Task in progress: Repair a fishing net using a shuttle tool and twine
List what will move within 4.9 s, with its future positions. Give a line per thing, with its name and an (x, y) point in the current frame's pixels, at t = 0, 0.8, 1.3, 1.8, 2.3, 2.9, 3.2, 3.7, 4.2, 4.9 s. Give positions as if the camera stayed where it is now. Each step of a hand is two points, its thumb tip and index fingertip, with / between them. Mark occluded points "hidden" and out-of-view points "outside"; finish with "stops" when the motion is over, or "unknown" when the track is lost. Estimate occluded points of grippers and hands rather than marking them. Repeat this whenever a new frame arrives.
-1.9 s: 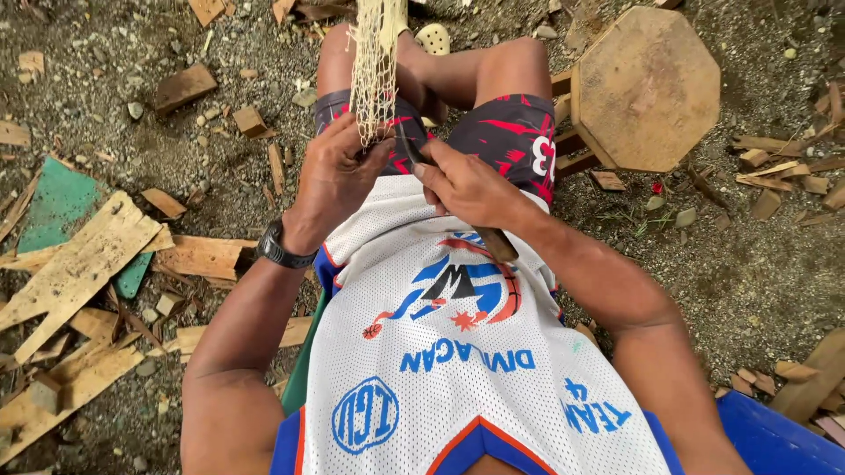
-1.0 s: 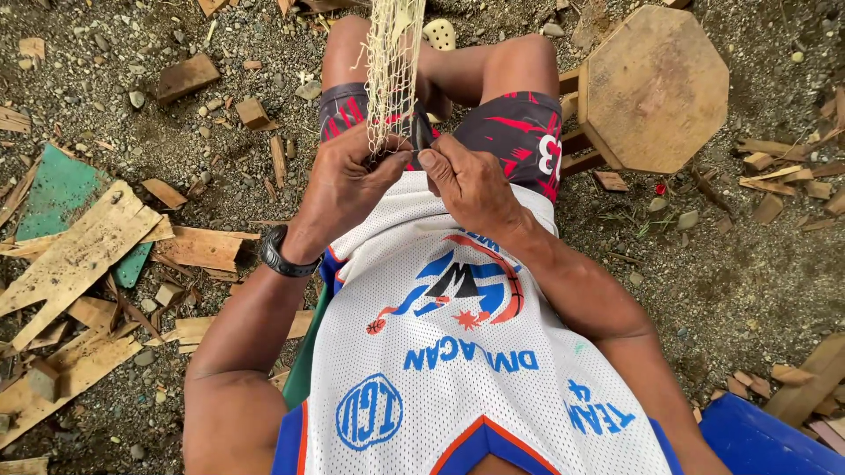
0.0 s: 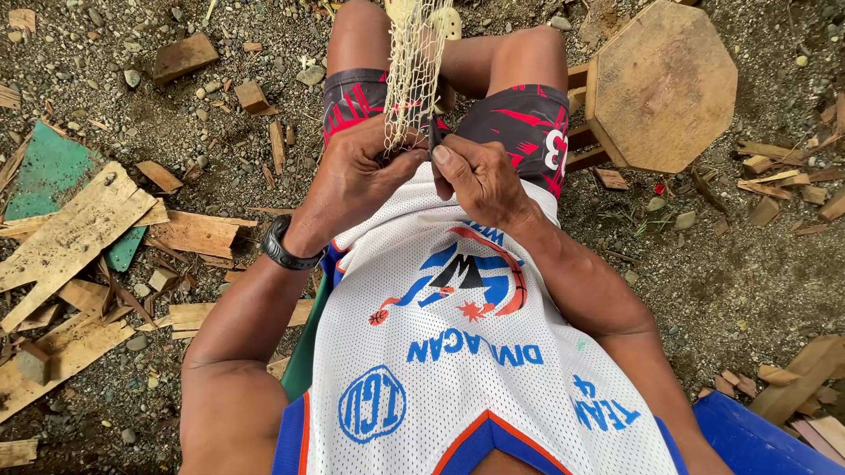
cream fishing net: (413, 73) (399, 49) (341, 45) (338, 47) (326, 42) (325, 66) (343, 68) (351, 53) outside (443, 2)
wooden-handled knife: (434, 135) (415, 205) (418, 220) (521, 241) (688, 106) (674, 115) (668, 120) stops
pointed gray netting shuttle: hidden (534, 203) (534, 203) (534, 203) (534, 203) (534, 203) (534, 203) (534, 203) (412, 271) (264, 354)
flat gray mesh gauge stick: hidden hidden hidden hidden (509, 216) (509, 216) (520, 199) (539, 170) hidden hidden
left hand: (422, 152)/(432, 145) (410, 123)/(410, 123) (333, 82)/(337, 91) (326, 83)/(323, 91) (307, 89)/(305, 94) (307, 86)/(307, 94) (313, 82)/(330, 82) (318, 77)/(329, 89) (397, 26)/(400, 38) (422, 37)/(422, 52)
right hand: (440, 143)/(442, 184) (414, 202)/(434, 226) (386, 241)/(393, 222) (503, 288)/(476, 235) (685, 58)/(702, 62) (661, 85)/(666, 79) (497, 224)/(506, 214) (529, 193)/(529, 190) (237, 408)/(217, 421) (263, 357)/(279, 343)

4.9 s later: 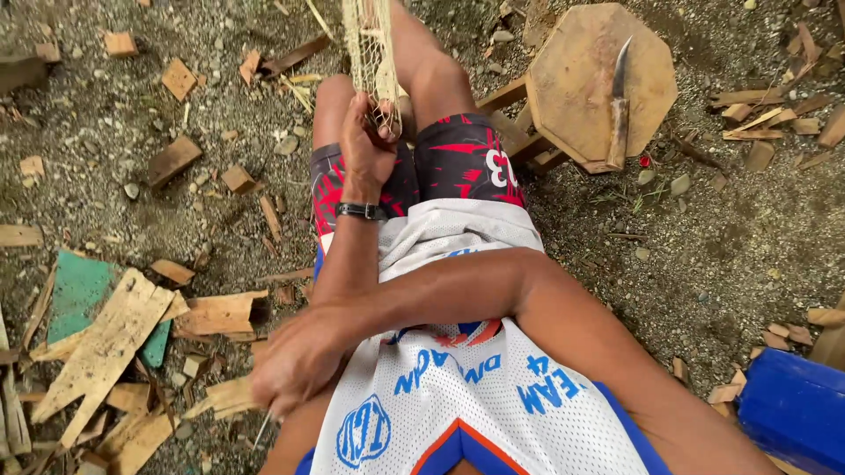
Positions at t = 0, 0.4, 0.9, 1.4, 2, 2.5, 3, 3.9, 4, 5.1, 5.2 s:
cream fishing net: (372, 59) (346, 45) (347, 29) (377, 21) outside (365, 13) outside outside outside (413, 14) (406, 19)
pointed gray netting shuttle: (264, 425) (319, 315) (379, 195) (431, 91) (458, 42) (459, 32) (460, 42) (450, 65) (450, 58) (462, 87) (458, 85)
flat gray mesh gauge stick: hidden hidden (461, 130) (453, 97) (444, 57) (438, 59) (439, 64) (426, 90) (427, 79) (390, 89) (387, 90)
left hand: (363, 94)/(367, 106) (333, 97)/(347, 106) (338, 100)/(351, 106) (361, 99)/(375, 110) (328, 97)/(338, 95) (334, 102)/(344, 101) (372, 76)/(364, 72) (452, 79)/(444, 69) (678, 113)/(681, 70) (376, 67)/(385, 63) (351, 73)/(356, 74)
right hand: (277, 423)/(292, 405) (466, 206)/(450, 229) (461, 144)/(449, 151) (415, 79)/(412, 105) (420, 74)/(430, 76) (425, 87)/(426, 84) (424, 90)/(428, 85) (412, 101)/(413, 99) (412, 92)/(414, 96) (452, 88)/(446, 103) (454, 81)/(452, 91)

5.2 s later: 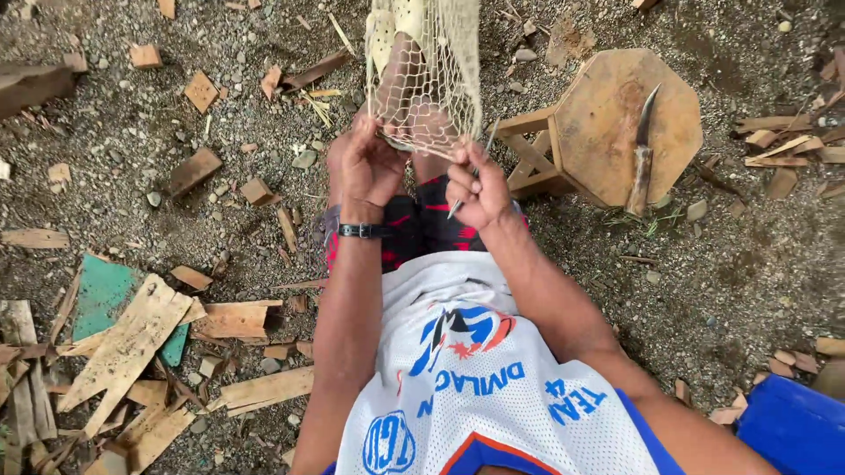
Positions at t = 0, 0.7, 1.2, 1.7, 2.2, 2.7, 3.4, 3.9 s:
cream fishing net: (425, 77) (403, 56) (406, 124) (395, 147) (395, 144) (392, 143) (385, 87) (386, 129)
pointed gray netting shuttle: (473, 172) (452, 148) (449, 185) (428, 199) (437, 186) (430, 188) stops
flat gray mesh gauge stick: (403, 144) (399, 142) (396, 198) (385, 194) (373, 190) (375, 192) (373, 188) (372, 184)
left hand: (368, 122)/(373, 122) (374, 132)/(362, 125) (384, 172)/(392, 153) (371, 173)/(373, 169) (366, 170)/(362, 166) (370, 168)/(374, 156) (365, 165)/(371, 168) (357, 162)/(364, 161)
right hand: (469, 142)/(466, 149) (435, 126)/(444, 131) (437, 167)/(442, 169) (403, 202)/(421, 188) (413, 175)/(430, 176) (403, 193)/(422, 184) (403, 179)/(419, 183) (408, 188)/(416, 182)

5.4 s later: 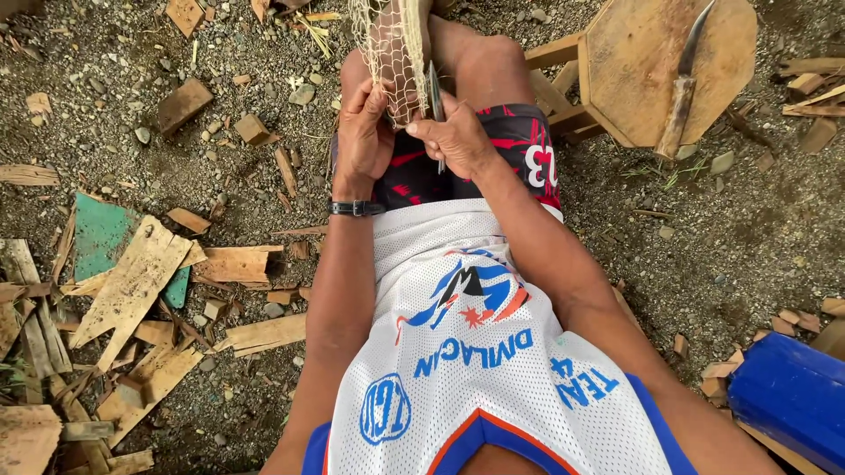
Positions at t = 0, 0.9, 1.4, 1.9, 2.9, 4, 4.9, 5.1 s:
cream fishing net: (393, 55) (397, 59) (402, 60) (395, 56) (408, 75) (391, 74) (378, 71) (381, 66)
pointed gray netting shuttle: (437, 112) (435, 115) (443, 107) (445, 113) (446, 122) (438, 75) (444, 106) (419, 103)
flat gray mesh gauge stick: hidden hidden hidden (392, 107) (385, 86) (369, 78) (358, 77) (358, 76)
left hand: (381, 91)/(390, 86) (387, 95)/(393, 84) (390, 90)/(397, 84) (373, 82)/(384, 96) (396, 102)/(397, 99) (382, 90)/(383, 78) (370, 91)/(373, 84) (371, 91)/(373, 85)
right hand: (407, 129)/(411, 107) (411, 113)/(426, 109) (415, 92)/(435, 95) (420, 104)/(434, 105) (427, 105)/(437, 108) (420, 87)/(423, 87) (418, 119)/(416, 104) (402, 111)/(402, 84)

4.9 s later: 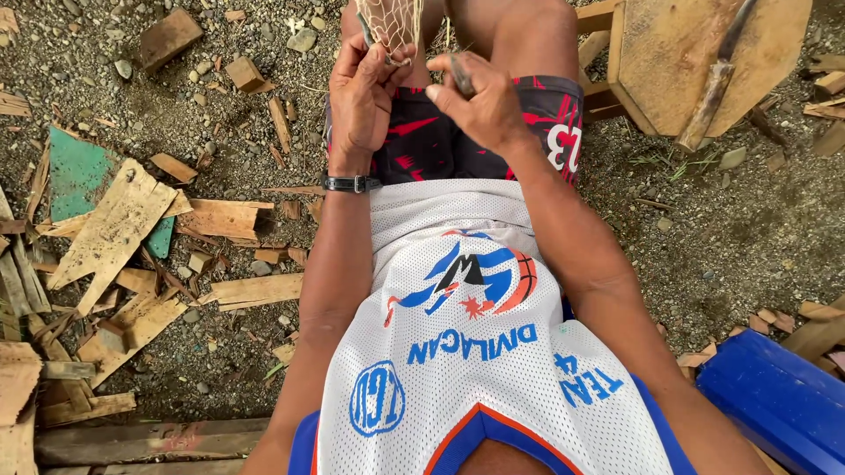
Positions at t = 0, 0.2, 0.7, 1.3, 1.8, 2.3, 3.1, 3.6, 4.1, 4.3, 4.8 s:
cream fishing net: (389, 26) (393, 21) (387, 29) (392, 30) (387, 34) (381, 1) outside (384, 2) (413, 20) (413, 19) (410, 30)
pointed gray netting shuttle: (459, 75) (432, 69) (441, 55) (433, 64) (429, 65) (299, 299) (475, 31) (471, 43) (454, 41) (457, 40) (449, 65)
flat gray mesh gauge stick: (366, 32) (366, 31) (358, 28) (368, 29) (363, 30) (359, 14) (397, 19) (362, 21) (386, 21) stops
left hand: (379, 49)/(382, 42) (379, 50)/(383, 43) (369, 44)/(377, 37) (381, 48)/(388, 32) (372, 49)/(382, 36) (367, 28)/(374, 25) (404, 36)/(409, 36) (373, 35)/(378, 39) (396, 38)/(403, 37) stops
right hand: (430, 87)/(429, 69) (413, 76)/(415, 45) (427, 52)/(431, 49) (423, 65)/(423, 61) (419, 62)/(419, 60) (300, 312)/(304, 276) (444, 33)/(445, 40) (438, 59)/(443, 62) (425, 50)/(424, 55) (427, 47)/(428, 56) (425, 85)/(432, 91)

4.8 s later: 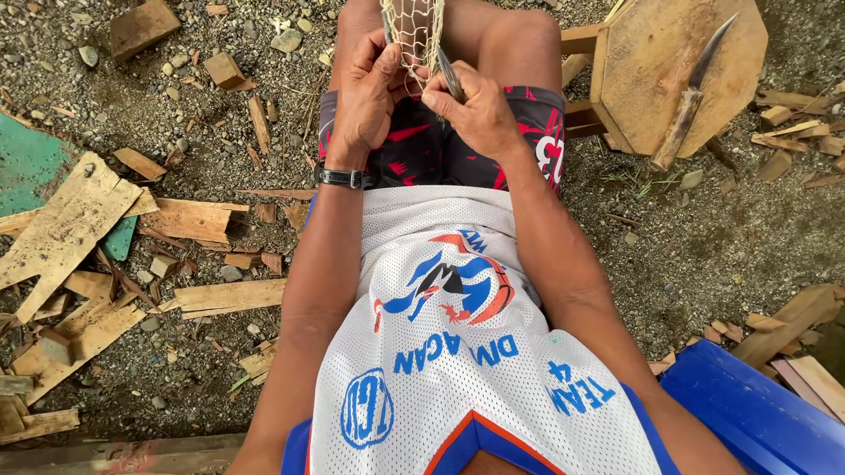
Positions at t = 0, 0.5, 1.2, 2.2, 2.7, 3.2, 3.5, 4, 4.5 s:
pointed gray netting shuttle: (449, 77) (463, 48) (425, 72) (461, 60) (502, 72) (459, 67) (459, 71) (456, 66) (461, 63)
flat gray mesh gauge stick: (388, 29) (388, 27) (396, 31) (391, 32) (369, 25) (375, 35) (379, 32) (386, 37) (393, 49)
left hand: (396, 48)/(404, 40) (394, 47)/(404, 34) (400, 55)/(410, 41) (398, 49)/(407, 42) (377, 42)/(382, 48) (396, 55)/(391, 48) (396, 49)/(392, 47) (404, 57)/(397, 56) (411, 63)/(395, 62)
right hand: (425, 94)/(430, 100) (435, 54)/(436, 62) (423, 77)/(419, 56) (437, 65)/(442, 66) (490, 46)/(480, 44) (434, 52)/(445, 45) (440, 59)/(435, 42) (432, 67)/(434, 68) (439, 54)/(449, 63)

